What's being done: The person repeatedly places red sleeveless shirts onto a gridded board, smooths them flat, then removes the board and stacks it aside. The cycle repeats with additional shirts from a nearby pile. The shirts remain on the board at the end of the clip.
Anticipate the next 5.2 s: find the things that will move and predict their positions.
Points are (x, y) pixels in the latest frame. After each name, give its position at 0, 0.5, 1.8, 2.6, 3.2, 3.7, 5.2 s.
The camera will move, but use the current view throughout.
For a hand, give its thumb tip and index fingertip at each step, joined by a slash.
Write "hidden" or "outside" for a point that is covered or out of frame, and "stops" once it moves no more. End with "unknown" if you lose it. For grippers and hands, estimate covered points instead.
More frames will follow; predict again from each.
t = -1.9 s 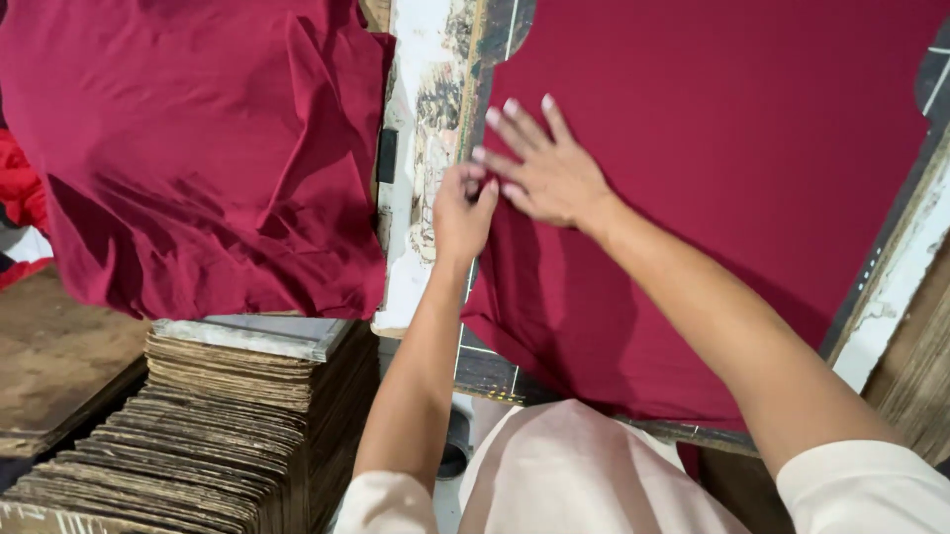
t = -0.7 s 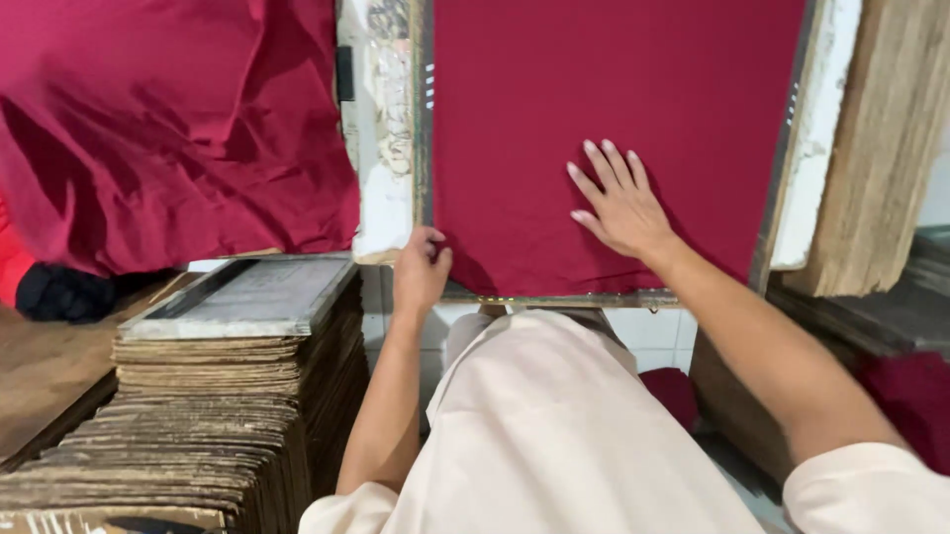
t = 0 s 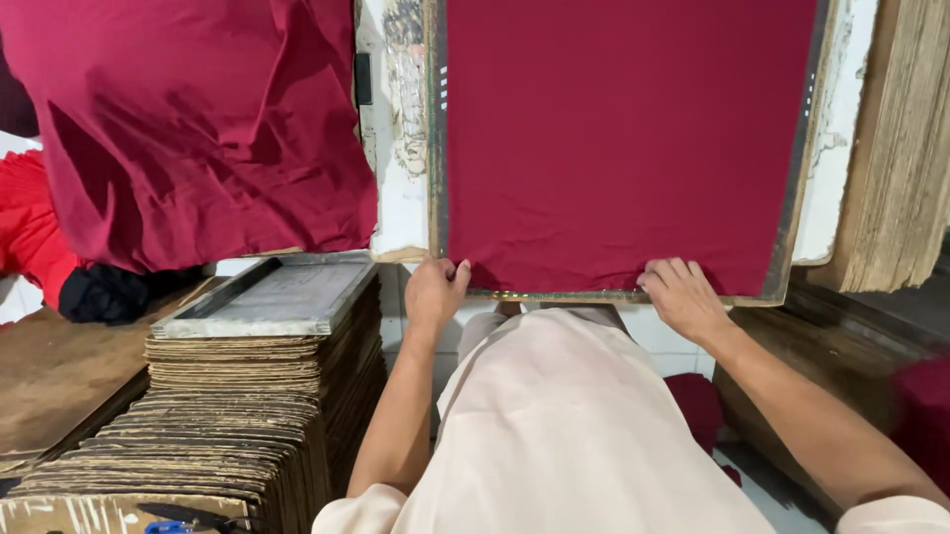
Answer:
red sleeveless shirt: (623, 96) (616, 100) (619, 77) (619, 77) (619, 77) (619, 77) hidden
black gridded board: hidden hidden hidden outside outside (878, 209) (610, 71)
left hand: (466, 267)/(456, 278) (505, 285)/(499, 265) (654, 323)/(678, 294) (639, 285)/(614, 254) (646, 273)/(634, 239) (681, 207)/(677, 179) (428, 267)/(419, 259)
right hand: (644, 291)/(649, 284) (662, 306)/(668, 291) (923, 210)/outside (935, 183)/(932, 172) outside (814, 427)/(825, 429) (810, 249)/(813, 253)

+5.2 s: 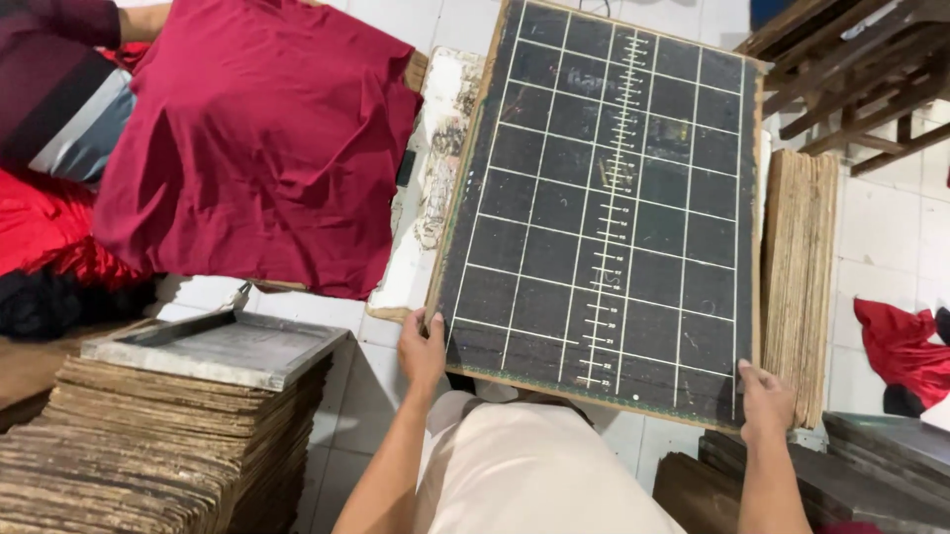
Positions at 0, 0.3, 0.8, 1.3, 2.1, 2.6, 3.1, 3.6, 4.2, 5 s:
black gridded board: (609, 200) (600, 206) (611, 195) (599, 235) (601, 227) (604, 215) (597, 185) (605, 189) (599, 184) (599, 177)
left hand: (437, 317)/(428, 310) (443, 324)/(414, 307) (453, 377)/(422, 314) (451, 377)/(423, 318) (490, 389)/(462, 390) (396, 356)/(394, 369) (415, 293)/(408, 279) (469, 220)/(450, 194) (461, 198)/(454, 182) (473, 179)/(466, 159)
right hand: (741, 362)/(743, 368) (708, 370)/(735, 372) (665, 428)/(708, 373) (667, 421)/(707, 376) (696, 374)/(721, 384) (700, 380)/(727, 392) (696, 360)/(718, 379) (700, 296)/(729, 319) (712, 288)/(736, 308) (711, 263)/(725, 291)

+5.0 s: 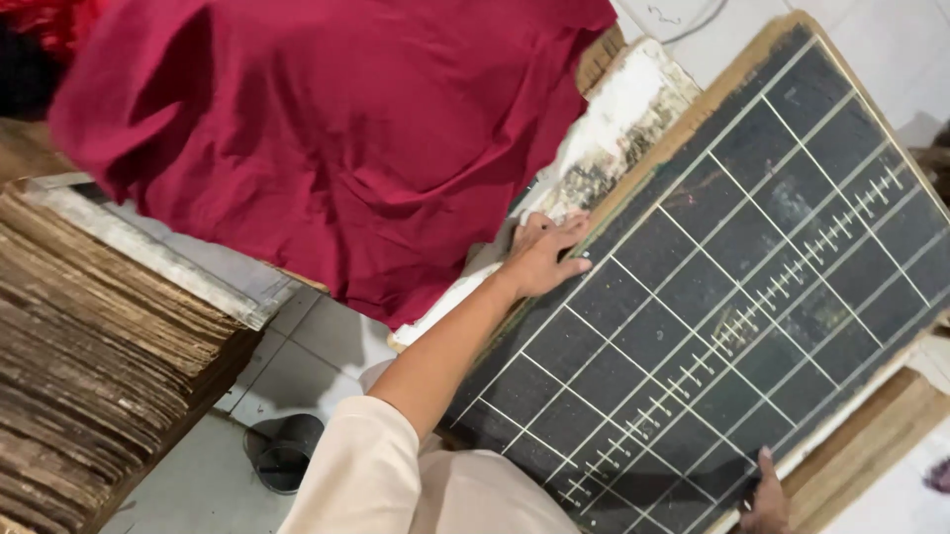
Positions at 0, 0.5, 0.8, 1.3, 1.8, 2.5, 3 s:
black gridded board: (720, 311) (721, 318) (700, 335) (715, 377) (678, 383) (710, 316) (714, 353)
left hand: (587, 263)/(590, 221) (573, 259)/(584, 217) (478, 336)/(478, 329) (456, 456)/(440, 384) (432, 424)/(426, 377) (416, 398)/(414, 386) (408, 316)/(408, 313)
right hand: (761, 447)/(751, 471) (758, 451)/(750, 470) outside outside outside (680, 520)/outside (615, 484)/(661, 484)

